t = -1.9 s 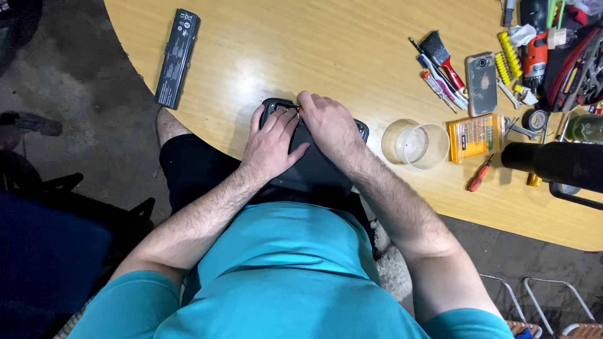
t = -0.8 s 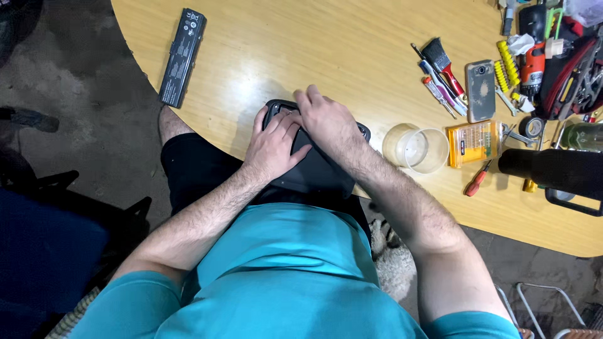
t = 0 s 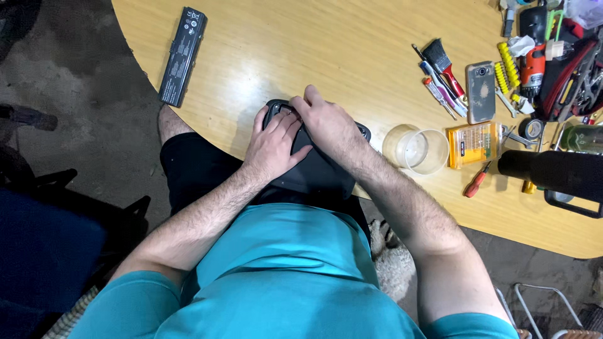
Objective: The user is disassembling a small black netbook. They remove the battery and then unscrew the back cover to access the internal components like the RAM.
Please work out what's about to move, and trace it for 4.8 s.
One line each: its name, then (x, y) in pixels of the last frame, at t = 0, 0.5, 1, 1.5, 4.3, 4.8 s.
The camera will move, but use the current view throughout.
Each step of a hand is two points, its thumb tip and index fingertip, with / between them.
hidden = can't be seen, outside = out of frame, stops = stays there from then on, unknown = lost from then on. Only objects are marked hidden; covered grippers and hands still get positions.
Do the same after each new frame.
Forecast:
orange and red precision screwdriver: hidden hidden hidden (335, 133) (352, 152) (347, 154)
left hand: (310, 146)/(299, 124) (310, 146)/(300, 122) (310, 145)/(301, 122) (306, 142)/(299, 128) (413, 252)/(437, 248) unknown
right hand: (301, 115)/(299, 110) (294, 113)/(302, 102) (303, 114)/(305, 109) (331, 129)/(327, 124) (352, 155)/(349, 155) (348, 156)/(346, 156)

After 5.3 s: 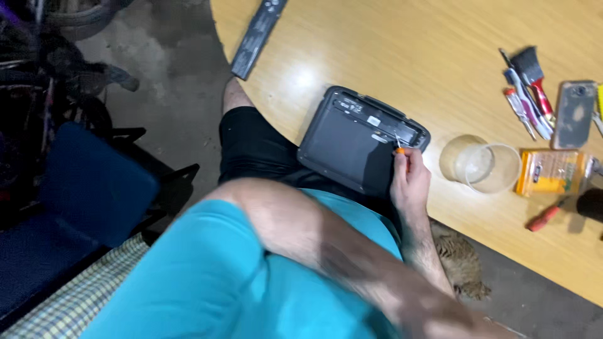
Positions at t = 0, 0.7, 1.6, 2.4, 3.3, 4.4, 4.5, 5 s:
orange and red precision screwdriver: (400, 151) (398, 147) (389, 145) (355, 108) hidden hidden hidden hidden
right hand: (403, 152)/(398, 151) (398, 151)/(400, 133) (384, 145)/(390, 138) (354, 110)/(355, 106) (337, 102)/(335, 90) (347, 100)/(344, 85) (342, 94)/(347, 86) (334, 98)/(338, 89)

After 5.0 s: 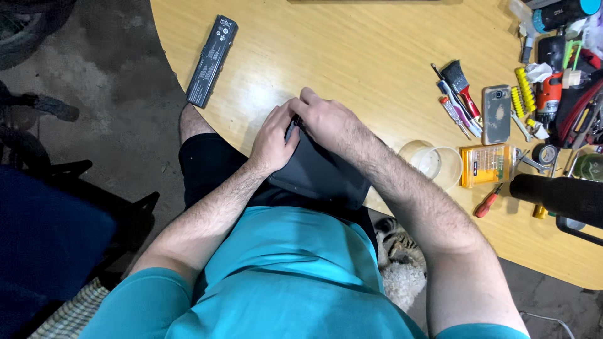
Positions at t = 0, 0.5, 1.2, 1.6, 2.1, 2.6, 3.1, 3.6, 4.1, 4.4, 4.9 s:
small black netbook: (325, 157) (325, 157) (324, 157) (325, 156) (330, 156) (334, 158) (334, 158) (334, 158) (334, 158) (332, 157) (334, 146)
orange and red precision screwdriver: hidden hidden (303, 119) (338, 128) (348, 151) (366, 173) (357, 183) (445, 182) (425, 193) (393, 201) (394, 205)
left hand: (297, 128)/(300, 105) (296, 127)/(301, 104) (296, 128)/(301, 104) (296, 127)/(302, 103) (328, 147)/(329, 130) (334, 162)/(332, 159) (343, 186)/(337, 184) (351, 180)/(335, 179) (332, 193)/(347, 165) (342, 205)/(371, 178) (363, 198)/(392, 170)
right hand: (296, 119)/(298, 110) (306, 115)/(304, 107) (308, 119)/(303, 110) (334, 129)/(332, 123) (357, 148)/(347, 148) (351, 174)/(348, 162) (342, 183)/(346, 185) (431, 179)/(434, 182) (412, 186)/(418, 176) (389, 202)/(392, 196) (386, 204)/(392, 199)

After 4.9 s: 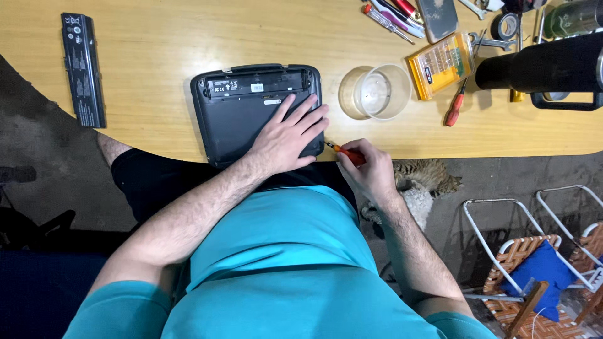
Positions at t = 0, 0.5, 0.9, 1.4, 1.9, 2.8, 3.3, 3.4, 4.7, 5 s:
small black netbook: (258, 115) (260, 111) (259, 112) (259, 112) (259, 111) (258, 113) (244, 113) (239, 113) stops
orange and red precision screwdriver: (346, 153) (344, 148) (339, 144) hidden hidden hidden hidden hidden (320, 138) (338, 142)
left hand: (312, 158)/(328, 118) (321, 148)/(328, 108) (321, 149)/(329, 107) (321, 148)/(328, 107) (321, 149)/(328, 108) (321, 149)/(328, 108) (308, 150)/(315, 110) (303, 148)/(310, 109) stops
right hand: (338, 155)/(341, 148) (337, 148)/(340, 145) (333, 141)/(338, 138) (329, 140)/(328, 134) (330, 145)/(329, 128) (329, 134)/(336, 126) (317, 142)/(314, 131) (308, 141)/(316, 132) (320, 140)/(317, 134) (335, 146)/(331, 138)

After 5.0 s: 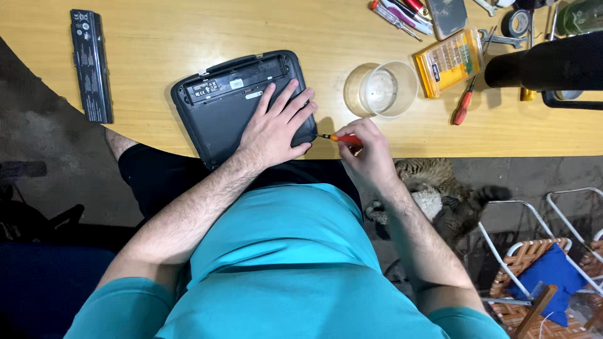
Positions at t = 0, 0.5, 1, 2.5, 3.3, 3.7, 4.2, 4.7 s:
orange and red precision screwdriver: (343, 138) (333, 140) (331, 138) hidden hidden (331, 141) (335, 146) (331, 140)
right hand: (340, 143)/(336, 135) (333, 143)/(327, 139) (327, 137)/(321, 138) (315, 134)/(313, 130) (321, 140)/(316, 131) (326, 144)/(323, 138) (329, 145)/(328, 140) (325, 140)/(324, 136)

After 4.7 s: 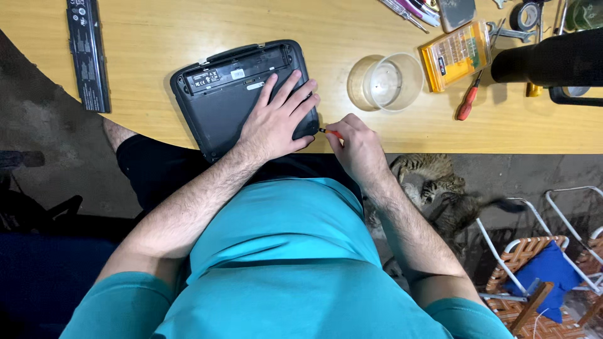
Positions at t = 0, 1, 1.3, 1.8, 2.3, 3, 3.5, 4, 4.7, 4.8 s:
orange and red precision screwdriver: (334, 134) (341, 136) (337, 138) (336, 138) (335, 137) (334, 139) (342, 128) (346, 139) (337, 139) (337, 139)

